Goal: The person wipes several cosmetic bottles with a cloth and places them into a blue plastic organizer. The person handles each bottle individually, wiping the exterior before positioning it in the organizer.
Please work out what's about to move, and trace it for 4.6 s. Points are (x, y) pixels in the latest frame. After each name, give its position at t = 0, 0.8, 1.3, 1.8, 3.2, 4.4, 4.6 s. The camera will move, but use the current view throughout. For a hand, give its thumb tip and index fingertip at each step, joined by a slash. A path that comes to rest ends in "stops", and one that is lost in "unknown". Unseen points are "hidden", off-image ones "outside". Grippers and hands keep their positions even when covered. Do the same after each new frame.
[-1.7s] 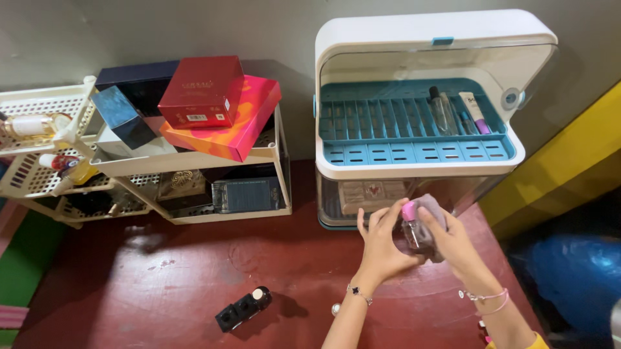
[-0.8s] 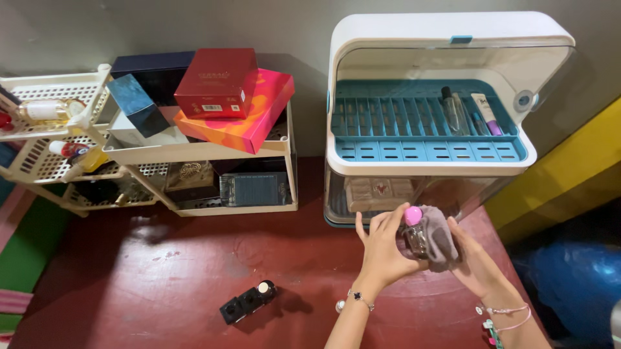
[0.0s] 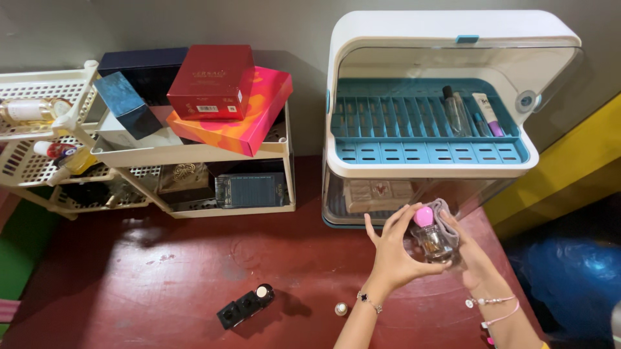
clear bottle with pink cap: (430, 235) (422, 231) (435, 243) (433, 238) (416, 242) (429, 239) (422, 238)
mauve-grey cloth: (446, 224) (443, 234) (443, 218) (449, 237) (436, 234) (447, 245) (440, 247)
left hand: (449, 270)/(422, 208) (438, 266)/(412, 205) (449, 275)/(424, 213) (446, 272)/(423, 209) (430, 275)/(403, 215) (437, 263)/(423, 211) (423, 256)/(420, 208)
right hand: (447, 215)/(428, 212) (434, 233)/(432, 216) (432, 217)/(426, 211) (445, 220)/(425, 222) (420, 240)/(427, 234) (463, 239)/(438, 230) (437, 246)/(431, 226)

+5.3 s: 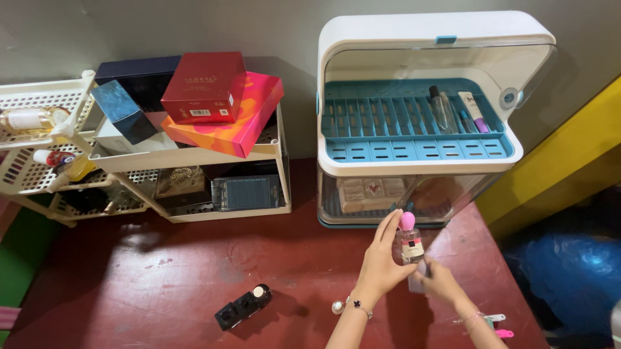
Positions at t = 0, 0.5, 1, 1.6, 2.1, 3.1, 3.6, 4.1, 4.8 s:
clear bottle with pink cap: (410, 240) (391, 213) (377, 149) (365, 137) stops
left hand: (417, 264)/(399, 209) (400, 238)/(383, 188) (373, 176)/(348, 122) (360, 156)/(356, 129) (359, 152)/(344, 125) (312, 272)/(304, 253) (283, 309)/(263, 290) (277, 312)/(261, 288) (285, 324)/(274, 294)
right hand: (414, 272)/(420, 261) (421, 226)/(413, 206) (384, 165)/(391, 138) (376, 153)/(379, 127) (376, 152)/(380, 129) (340, 258)/(338, 218) (301, 300)/(287, 265) (289, 303)/(270, 275) (283, 289)/(272, 279)

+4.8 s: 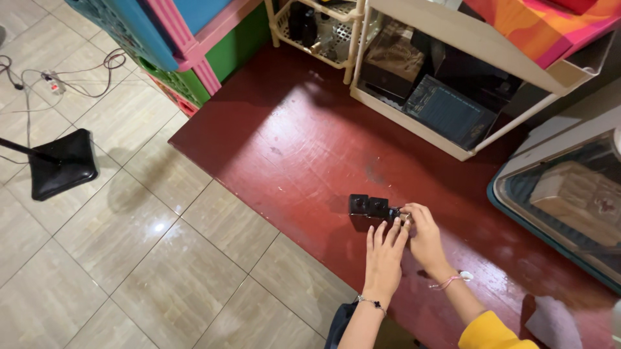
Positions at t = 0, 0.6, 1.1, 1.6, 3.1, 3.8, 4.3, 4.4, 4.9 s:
mauve-grey cloth: (553, 323) (553, 323) (553, 323) (553, 323) (591, 310) (606, 310) (594, 322) (591, 318) outside
dark bottle with gold cap and label: (399, 216) (461, 218) (535, 254) (598, 283) (615, 290) outside outside outside outside
left hand: (392, 251)/(405, 221) (426, 263)/(417, 231) (518, 283)/(525, 237) (569, 317)/(591, 245) (591, 330)/(611, 266) (592, 323)/(620, 263) (588, 320)/(619, 251) (583, 318)/outside (603, 304)/outside
right hand: (406, 222)/(404, 208) (477, 217)/(471, 194) (533, 250)/(516, 218) (581, 291)/(552, 269) (603, 313)/(605, 291) (608, 293)/(608, 279) (613, 303)/(587, 292) (611, 307)/(591, 292) outside

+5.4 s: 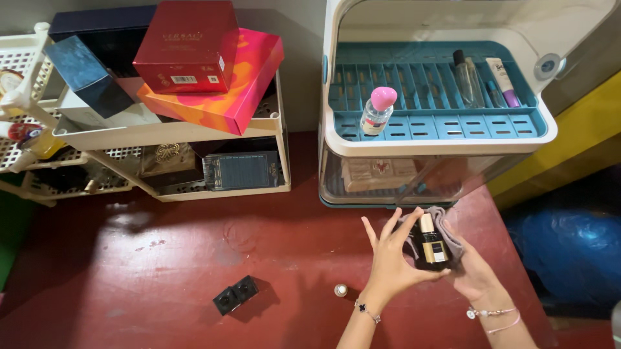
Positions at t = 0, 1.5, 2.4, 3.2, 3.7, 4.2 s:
mauve-grey cloth: (445, 233) (454, 202) (440, 204) (436, 198) (425, 226) (416, 249)
dark bottle with gold cap and label: (432, 243) (441, 218) (429, 215) (422, 213) (415, 232) (405, 258)
left hand: (447, 276)/(421, 211) (459, 244)/(429, 190) (449, 244)/(416, 192) (444, 239)/(408, 188) (423, 254)/(406, 205) (427, 283)/(397, 227)
right hand: (450, 226)/(428, 222) (443, 203)/(435, 204) (437, 202)/(423, 199) (426, 205)/(424, 194) (423, 233)/(421, 206) (407, 251)/(411, 223)

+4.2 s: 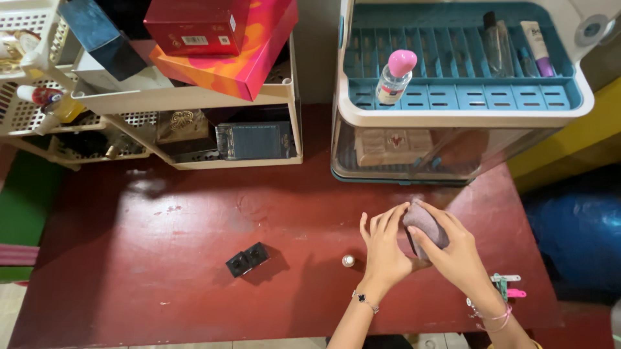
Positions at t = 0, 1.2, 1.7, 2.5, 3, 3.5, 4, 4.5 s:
mauve-grey cloth: (425, 228) (435, 203) (428, 193) (431, 205) (432, 204) (447, 200) (455, 203) (449, 196)
dark bottle with gold cap and label: (413, 238) (420, 209) (421, 209) (419, 213) (422, 215) (434, 208) (441, 213) (435, 198)
left hand: (434, 263)/(407, 206) (440, 226)/(414, 181) (442, 232)/(410, 181) (439, 234)/(408, 188) (442, 239)/(412, 188) (455, 235)/(418, 183) (464, 238)/(425, 187) (450, 214)/(423, 171)
right hand: (415, 231)/(422, 203) (423, 211)/(428, 178) (417, 195)/(418, 176) (419, 212)/(421, 183) (422, 203)/(421, 185) (447, 194)/(428, 197) (443, 213)/(439, 203) (439, 208)/(447, 173)

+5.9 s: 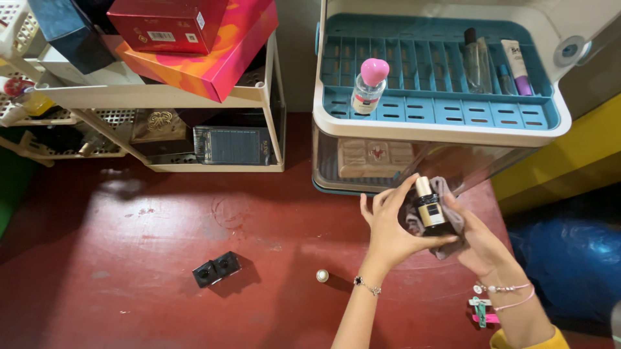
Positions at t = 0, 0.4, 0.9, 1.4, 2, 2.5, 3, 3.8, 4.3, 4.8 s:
mauve-grey cloth: (448, 215) (430, 212) (427, 210) (444, 212) (422, 212) (439, 218) (432, 205) (446, 213) (430, 217) (451, 208)
dark bottle with gold cap and label: (431, 209) (414, 216) (423, 226) (425, 219) (413, 227) (416, 215) (424, 225) (428, 217) (418, 232) (436, 226)
left hand: (453, 247)/(416, 180) (435, 243)/(402, 190) (445, 254)/(409, 195) (446, 252)/(411, 188) (440, 253)/(406, 196) (436, 248)/(405, 188) (445, 249)/(415, 194) (441, 250)/(416, 188) (441, 249)/(417, 199) (452, 256)/(426, 196)
right hand: (452, 198)/(427, 201) (416, 222)/(427, 192) (419, 208)/(417, 183) (448, 205)/(424, 215) (412, 217)/(426, 187) (436, 210)/(423, 205) (423, 208)/(430, 184) (446, 210)/(431, 215) (420, 226)/(434, 191) (445, 202)/(436, 202)

